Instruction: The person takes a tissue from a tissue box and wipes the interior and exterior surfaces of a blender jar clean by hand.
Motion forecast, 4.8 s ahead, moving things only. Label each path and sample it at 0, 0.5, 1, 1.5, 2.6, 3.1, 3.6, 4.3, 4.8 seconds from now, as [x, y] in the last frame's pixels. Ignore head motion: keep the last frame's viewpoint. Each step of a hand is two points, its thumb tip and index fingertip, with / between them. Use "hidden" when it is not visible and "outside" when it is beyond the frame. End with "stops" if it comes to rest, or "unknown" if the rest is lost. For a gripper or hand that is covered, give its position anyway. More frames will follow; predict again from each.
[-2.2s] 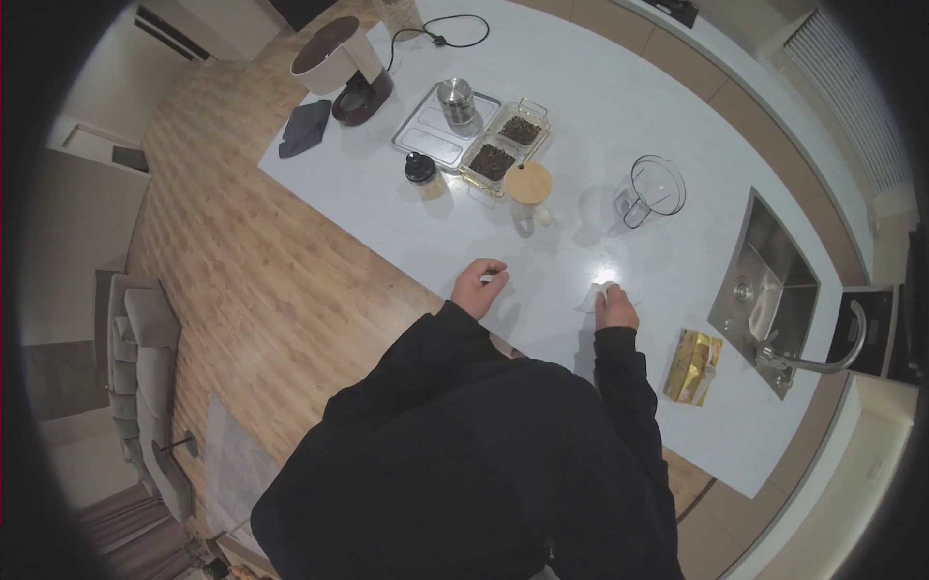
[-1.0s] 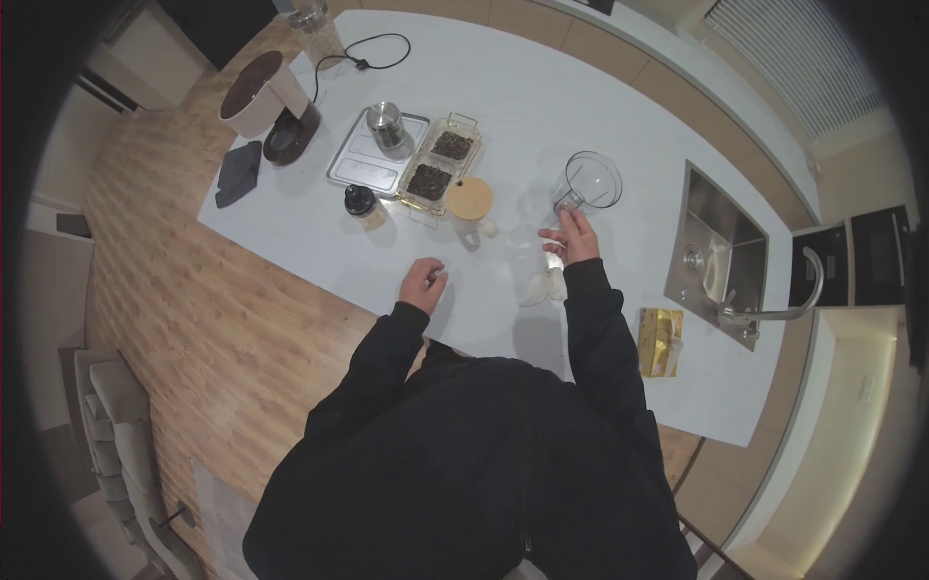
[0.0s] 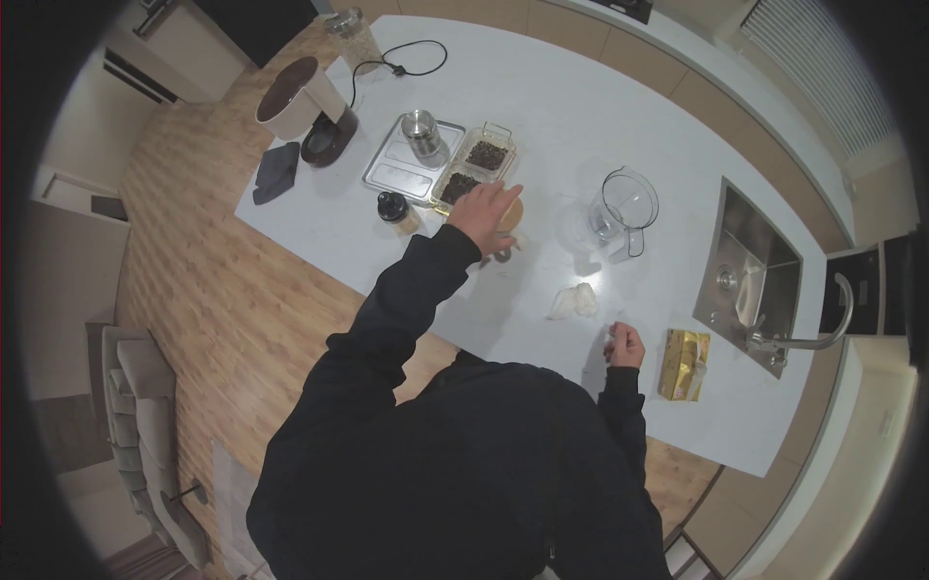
round wooden lid: [502, 212] [466, 145] [500, 210] [512, 207] [538, 154] stops
cream mug: [499, 239] [499, 239] [499, 239] [512, 231] [537, 179] stops
small glass jar with black lid: [398, 212] [398, 212] [398, 212] [398, 212] [398, 212] [398, 212] [397, 212] [444, 233] [502, 197]
left hand: [512, 236]/[515, 186] [490, 166]/[477, 133] [513, 230]/[509, 200] [516, 229]/[515, 196] [554, 186]/[544, 139] [427, 246]/[413, 242] [410, 218]/[385, 199] [446, 234]/[434, 219] [513, 209]/[494, 180]
right hand: [623, 320]/[614, 322] [625, 334]/[613, 339] [625, 335]/[614, 338] [623, 335]/[613, 337] [624, 333]/[613, 339] stops

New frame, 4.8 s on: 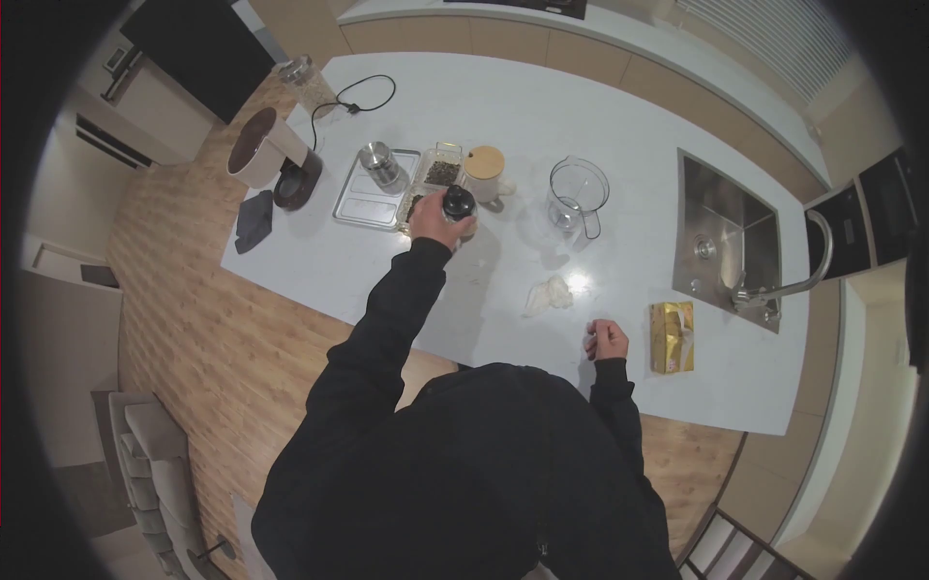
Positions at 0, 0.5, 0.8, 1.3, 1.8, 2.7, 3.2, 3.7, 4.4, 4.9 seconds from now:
crumpled white tissue: [549, 296] [549, 296] [549, 296] [549, 296] [549, 296] [549, 296] [554, 294] [489, 304] [512, 308] [495, 295]
gold tissue pack: [672, 336] [672, 336] [672, 336] [672, 336] [672, 336] [672, 336] [672, 336] [672, 336] [674, 339] [640, 334]
left hand: [471, 218]/[450, 194] [474, 215]/[451, 191] [459, 229]/[441, 210] [432, 302]/[426, 316] [433, 302]/[428, 315] [438, 310]/[430, 324] [436, 315]/[418, 322] [493, 304]/[497, 296] [520, 309]/[519, 306] [505, 292]/[504, 288]
right hand: [601, 323]/[591, 330] [602, 321]/[593, 328] [600, 320]/[591, 329] [601, 323]/[592, 330] [594, 328]/[586, 336] [594, 326]/[586, 333] [543, 297]/[573, 289] [495, 317]/[494, 302] [657, 359]/[701, 349] [632, 360]/[667, 342]

